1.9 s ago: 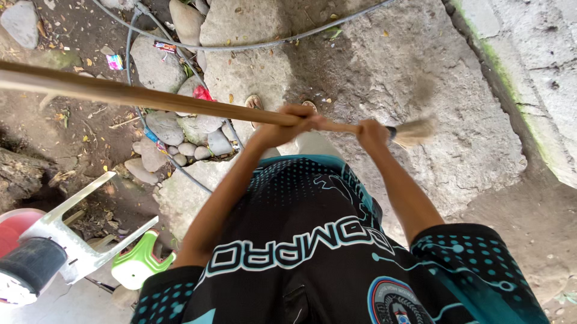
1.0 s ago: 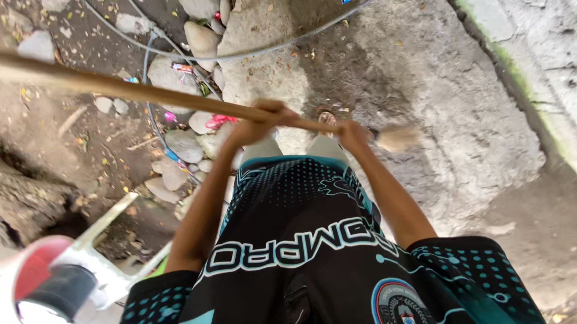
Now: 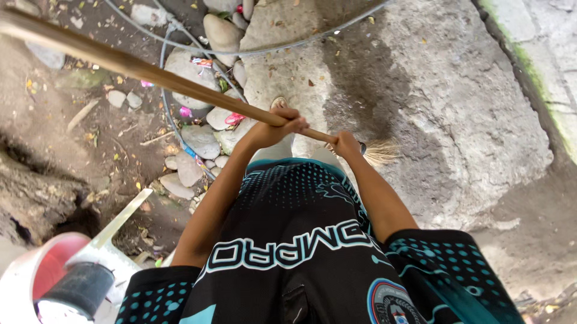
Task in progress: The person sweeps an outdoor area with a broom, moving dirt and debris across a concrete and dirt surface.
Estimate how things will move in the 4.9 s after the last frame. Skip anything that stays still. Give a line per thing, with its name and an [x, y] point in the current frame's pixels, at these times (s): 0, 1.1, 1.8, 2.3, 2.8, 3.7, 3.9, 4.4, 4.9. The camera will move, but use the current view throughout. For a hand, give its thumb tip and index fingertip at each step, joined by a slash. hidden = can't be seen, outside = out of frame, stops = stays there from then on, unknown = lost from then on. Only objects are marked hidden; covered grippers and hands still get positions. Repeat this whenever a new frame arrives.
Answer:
long-handled straw broom: [257, 114] [321, 67] outside outside outside outside outside outside outside
left hand: [300, 122]/[298, 127] [403, 77]/[391, 85] outside outside outside outside outside outside/[543, 6] outside
right hand: [329, 142]/[336, 143] [397, 112]/[398, 113] [383, 16]/[385, 14] [422, 23]/[421, 23] outside outside outside [472, 81]/[474, 81] outside

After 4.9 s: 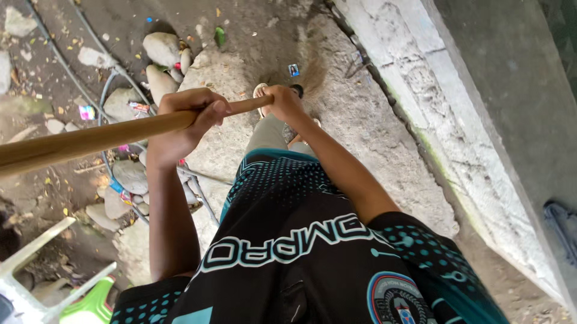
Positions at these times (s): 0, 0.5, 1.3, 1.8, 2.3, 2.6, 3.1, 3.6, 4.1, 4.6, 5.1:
long-handled straw broom: [216, 112] [263, 92] [206, 74] [101, 58] [186, 76] [119, 37] outside outside outside outside outside
left hand: [223, 103]/[227, 107] [316, 87]/[311, 95] [233, 47]/[234, 61] [19, 9]/[38, 23] [192, 31]/[200, 39] outside outside outside outside outside outside
right hand: [267, 104]/[270, 102] [341, 112]/[346, 115] [288, 101]/[291, 100] [176, 55]/[185, 53] [266, 76]/[274, 72] [164, 18]/[173, 20] [292, 31]/[299, 30] outside outside outside outside

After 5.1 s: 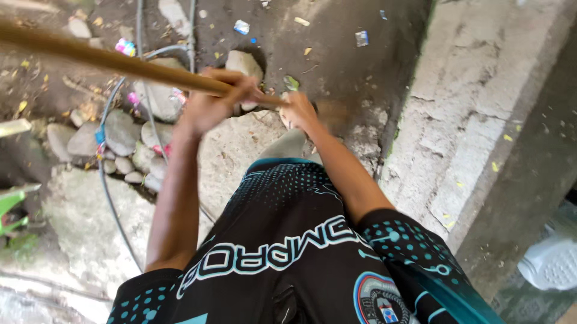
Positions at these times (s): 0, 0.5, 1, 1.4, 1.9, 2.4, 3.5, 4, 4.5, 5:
long-handled straw broom: [230, 91] [238, 92] [285, 79] [293, 167] [381, 282] [364, 226] [345, 173] [363, 250] [293, 226] [285, 314]
left hand: [251, 85]/[255, 96] [252, 85]/[259, 91] [314, 47]/[314, 58] [285, 161]/[290, 155] outside [353, 270]/[369, 263] [331, 173]/[342, 166] [357, 298]/[364, 291] [270, 254]/[281, 247] outside
right hand: [284, 106]/[286, 106] [305, 86]/[313, 91] [330, 46]/[337, 47] [291, 78]/[302, 64] [332, 240]/[330, 228] [335, 162]/[335, 163] [330, 78]/[324, 76] [312, 226]/[309, 217] [280, 149]/[280, 151] [264, 269]/[263, 259]

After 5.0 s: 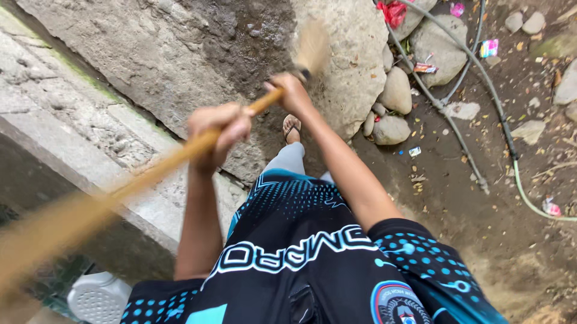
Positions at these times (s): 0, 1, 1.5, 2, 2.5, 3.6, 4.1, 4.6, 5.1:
long-handled straw broom: [234, 121] outside outside outside outside outside outside [445, 3] [397, 47]
red plastic bag: [392, 13] [392, 13] [392, 13] [392, 13] outside outside [534, 12] [573, 1] [552, 125]
left hand: [246, 121]/[240, 133] outside outside outside outside outside outside outside [485, 37]/[471, 56]
right hand: [265, 86]/[275, 91] [377, 47]/[379, 45] outside/[440, 7] [444, 18]/[441, 22] outside/[435, 2] [447, 58]/[441, 55] [423, 62]/[426, 63] [451, 49]/[451, 57] [431, 130]/[433, 127]

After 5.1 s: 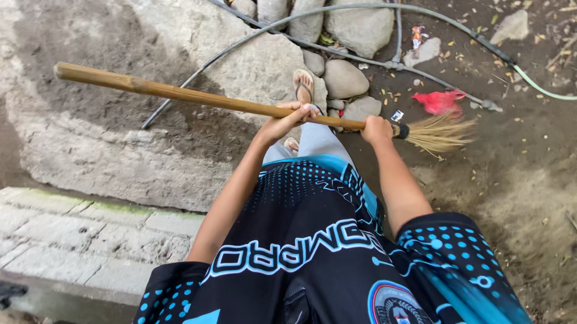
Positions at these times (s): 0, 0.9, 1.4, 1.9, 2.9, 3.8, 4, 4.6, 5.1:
long-handled straw broom: [275, 112] [270, 202] [293, 219] [323, 225] [351, 217] [354, 215] [378, 225] [405, 191] [378, 172]
red plastic bag: [439, 103] [458, 108] stops
left hand: [308, 106]/[310, 120] [283, 227]/[283, 231] [293, 236]/[293, 250] [342, 239]/[343, 243] [385, 230]/[385, 233] [375, 231]/[375, 243] [416, 246]/[409, 246] [447, 200]/[445, 204] [414, 181]/[414, 190]
right hand: [362, 130]/[363, 125] [301, 170]/[304, 172] [331, 199]/[331, 198] [355, 220]/[357, 216] [381, 196]/[380, 191] [378, 175]/[380, 176] [375, 176]/[380, 176] [430, 160]/[432, 159] [406, 150]/[407, 147]

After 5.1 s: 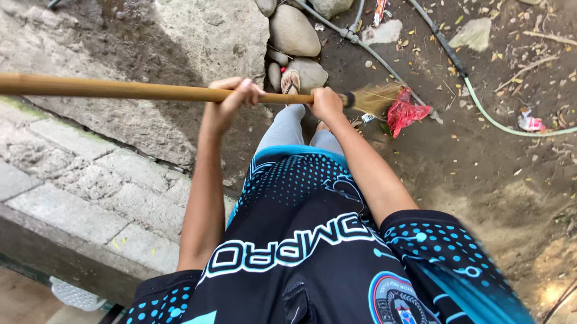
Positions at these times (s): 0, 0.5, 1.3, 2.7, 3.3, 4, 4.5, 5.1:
long-handled straw broom: [248, 96] [219, 64] [192, 53] [281, 152] [261, 180] [265, 189] [332, 186] [331, 167]
left hand: [251, 85]/[254, 102] [216, 41]/[216, 66] [178, 15]/[194, 34] [304, 156]/[298, 168] [274, 194]/[276, 196] [272, 208]/[269, 219] [365, 203]/[359, 212] [374, 198]/[362, 194]
right hand: [308, 102]/[311, 100] [268, 76]/[270, 69] [258, 50]/[261, 50] [314, 146]/[318, 145] [305, 160]/[312, 162] [310, 174]/[311, 174] [382, 220]/[385, 215] [345, 138]/[349, 136]

